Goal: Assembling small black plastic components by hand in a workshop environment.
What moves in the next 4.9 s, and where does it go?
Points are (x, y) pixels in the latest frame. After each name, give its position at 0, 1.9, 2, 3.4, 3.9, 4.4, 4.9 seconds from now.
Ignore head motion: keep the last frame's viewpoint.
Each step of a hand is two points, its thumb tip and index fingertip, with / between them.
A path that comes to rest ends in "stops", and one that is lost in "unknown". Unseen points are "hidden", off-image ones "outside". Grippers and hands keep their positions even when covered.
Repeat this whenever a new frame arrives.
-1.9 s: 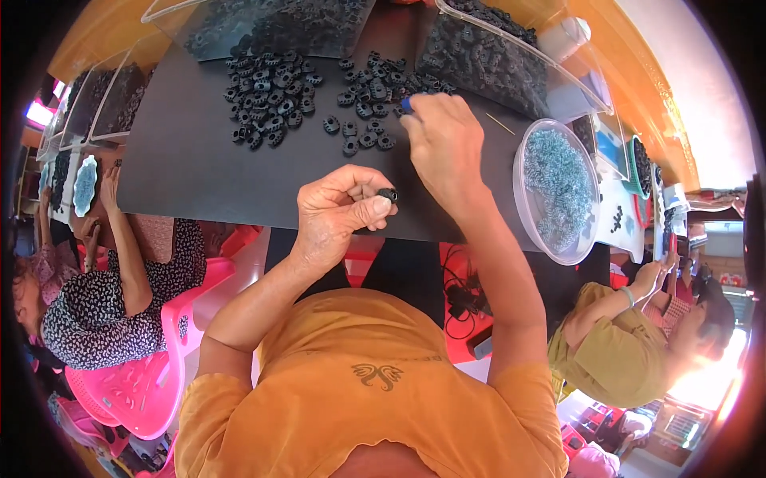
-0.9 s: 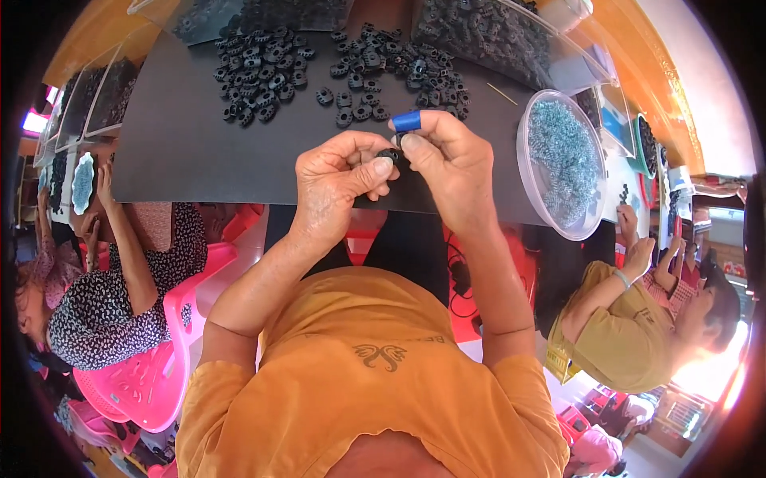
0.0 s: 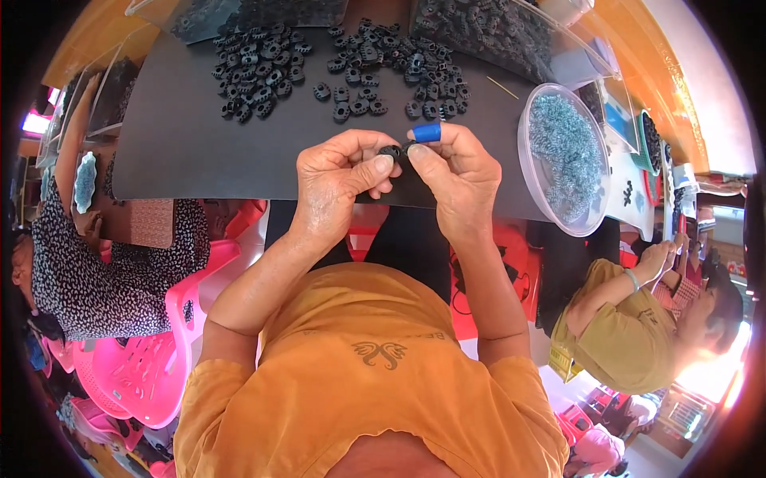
left hand: (390, 157)/(394, 145) (386, 148)/(396, 137) (382, 152)/(394, 140) outside (420, 120)/(442, 95) (408, 143)/(411, 131) (390, 144)/(394, 135)
right hand: (417, 150)/(417, 134) (457, 149)/(455, 136) (456, 150)/(454, 138) (453, 115)/(466, 115) (452, 134)/(461, 136) (451, 141)/(453, 135) (449, 130)/(453, 119)

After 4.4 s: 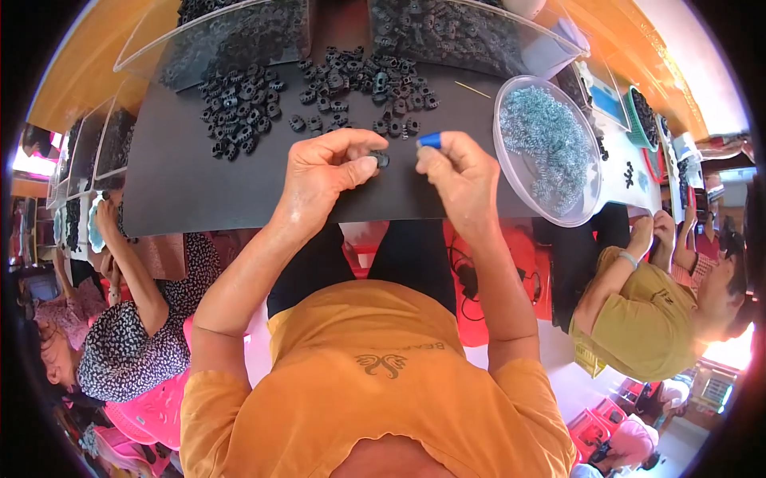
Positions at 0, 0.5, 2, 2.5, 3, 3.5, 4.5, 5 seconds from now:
black oval plastic housing: (378, 159) (366, 165) (367, 175) (359, 173) stops
left hand: (378, 163)/(380, 151) (362, 166)/(366, 157) (368, 179)/(370, 166) (357, 178)/(358, 161) (353, 181)/(355, 166) stops
right hand: (422, 154)/(425, 147) (422, 143)/(424, 131) (380, 171)/(387, 165) (371, 151)/(375, 160) (368, 115)/(351, 105) (406, 101)/(389, 92) (357, 117)/(351, 114) (355, 105)/(358, 94)

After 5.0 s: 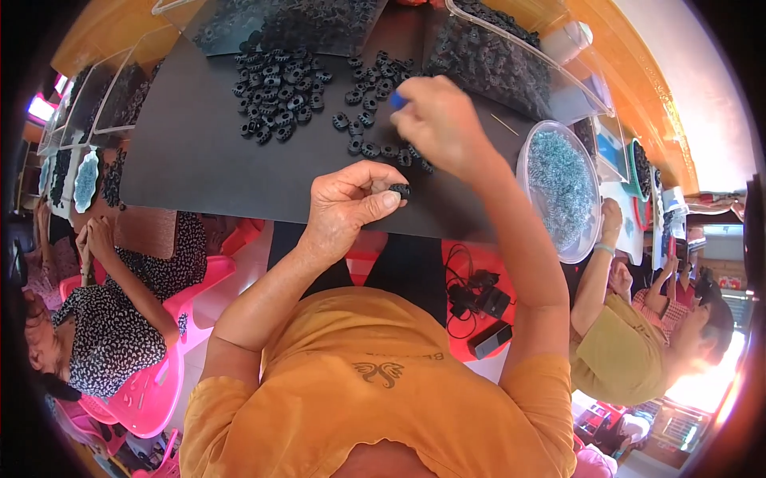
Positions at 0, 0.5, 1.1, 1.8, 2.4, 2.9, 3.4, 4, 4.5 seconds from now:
small black plastic insert: hidden (433, 171) (423, 192) (414, 198) hidden hidden hidden hidden hidden
left hand: (398, 196)/(402, 182) (401, 189)/(403, 174) (408, 192)/(413, 183) (409, 201)/(414, 195) (392, 194)/(401, 186) (406, 216)/(410, 203) (404, 208)/(424, 196) outside (399, 147)/(427, 136)
right hand: (402, 118)/(406, 107) (440, 174)/(439, 163) (429, 192)/(433, 183) (427, 202)/(434, 196) (449, 188)/(447, 175) (455, 193)/(456, 184) (474, 197)/(478, 192) (543, 218)/(549, 217) (532, 195)/(533, 184)

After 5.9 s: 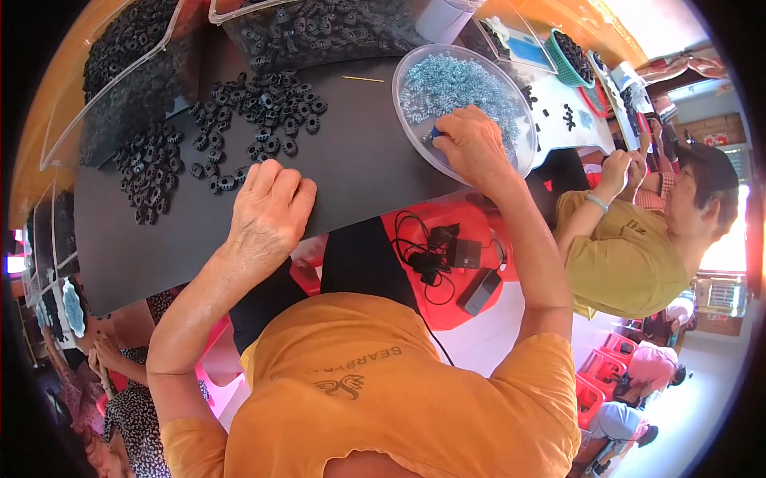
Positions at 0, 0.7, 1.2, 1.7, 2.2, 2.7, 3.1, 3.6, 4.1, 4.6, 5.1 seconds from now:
black oval plastic housing: hidden (298, 193) (288, 197) (286, 201) (281, 208) (273, 203) (262, 201) (263, 200) (259, 195) (263, 193) (269, 197)
small metal spring: hidden hidden (313, 194) (298, 199) hidden hidden hidden hidden hidden hidden hidden
small black plastic insert: hidden hidden hidden hidden hidden hidden hidden hidden (281, 155) (274, 188) (285, 195)
left hand: (300, 206)/(305, 186) (304, 203)/(307, 183) (285, 192)/(285, 185) (282, 198)/(280, 189) (280, 206)/(284, 197) (270, 204)/(273, 193) (257, 202)/(260, 190) (262, 204)/(262, 192) (253, 199)/(255, 184) (258, 195)/(260, 182) (263, 201)/(266, 188)
right hand: (440, 140)/(443, 133) (463, 130)/(464, 122) (330, 198)/(332, 183) (314, 196)/(310, 186) (293, 206)/(298, 198) (286, 142)/(286, 133) (286, 120)/(284, 112) (288, 126)/(278, 121) (289, 153)/(284, 146) (281, 188)/(279, 184) (295, 198)/(291, 188)

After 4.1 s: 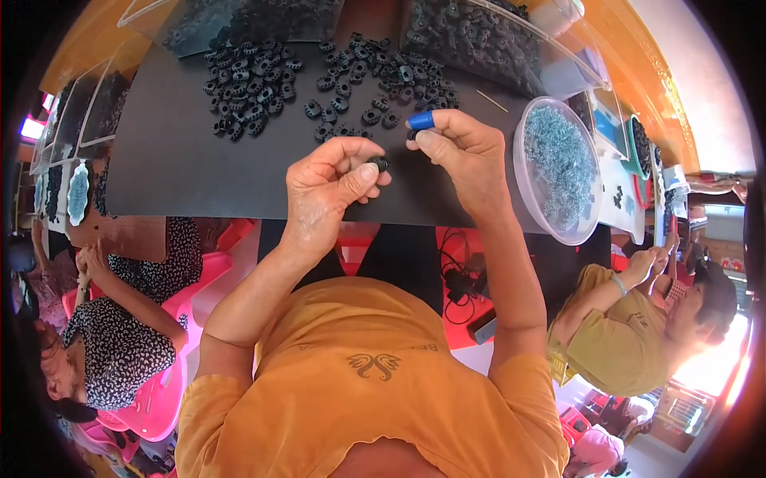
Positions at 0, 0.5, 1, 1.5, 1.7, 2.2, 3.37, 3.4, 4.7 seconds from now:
black oval plastic housing: (378, 164) (384, 164) (385, 169) (394, 175) (397, 178) (395, 186) hidden hidden hidden
small black plastic insert: (412, 135) (396, 163) (399, 174) (416, 165) (415, 170) (406, 185) hidden hidden hidden
left hand: (374, 165)/(377, 151) (382, 164)/(384, 151) (384, 171)/(387, 159) (392, 177)/(396, 162) (397, 181)/(400, 168) (396, 189)/(402, 176) (409, 171)/(414, 165) (409, 173)/(412, 167) outside
right hand: (421, 138)/(418, 129) (403, 167)/(403, 162) (407, 181)/(407, 171) (424, 166)/(423, 153) (425, 171)/(424, 161) (418, 183)/(418, 178) (457, 186)/(457, 173) (456, 188)/(456, 175) (449, 188)/(451, 177)

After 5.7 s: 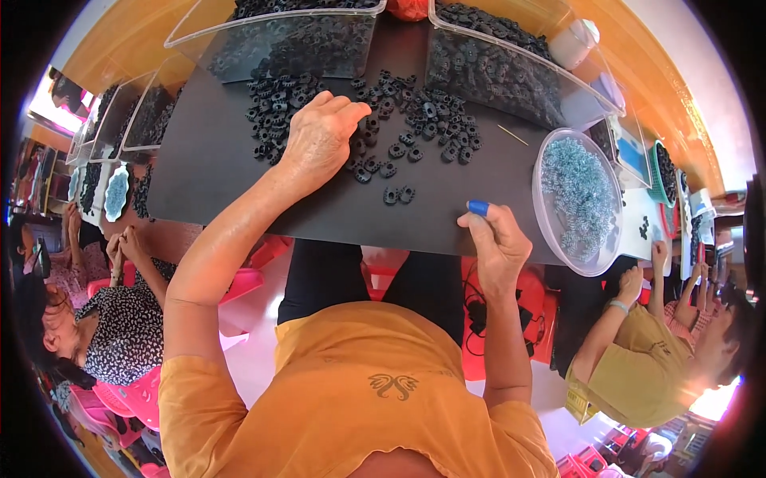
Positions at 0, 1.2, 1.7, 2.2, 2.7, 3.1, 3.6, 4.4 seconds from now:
black oval plastic housing: (390, 196) (393, 193) (402, 208) (392, 216) (388, 216) (398, 217) (402, 213) (407, 218)
small metal spring: hidden hidden hidden hidden hidden hidden (467, 201) (419, 217)
left hand: (349, 124)/(365, 110) (388, 200)/(394, 187) (399, 210)/(407, 201) (391, 221)/(400, 210) (390, 222)/(396, 209) (396, 223)/(404, 211) (403, 218)/(408, 205) (404, 225)/(411, 213)
right hand: (472, 219)/(473, 208) (436, 169)/(437, 158) (446, 168)/(448, 159) (542, 181)/(546, 175) (551, 212)/(554, 201) (558, 207)/(562, 200) (475, 216)/(483, 201) (431, 222)/(434, 213)

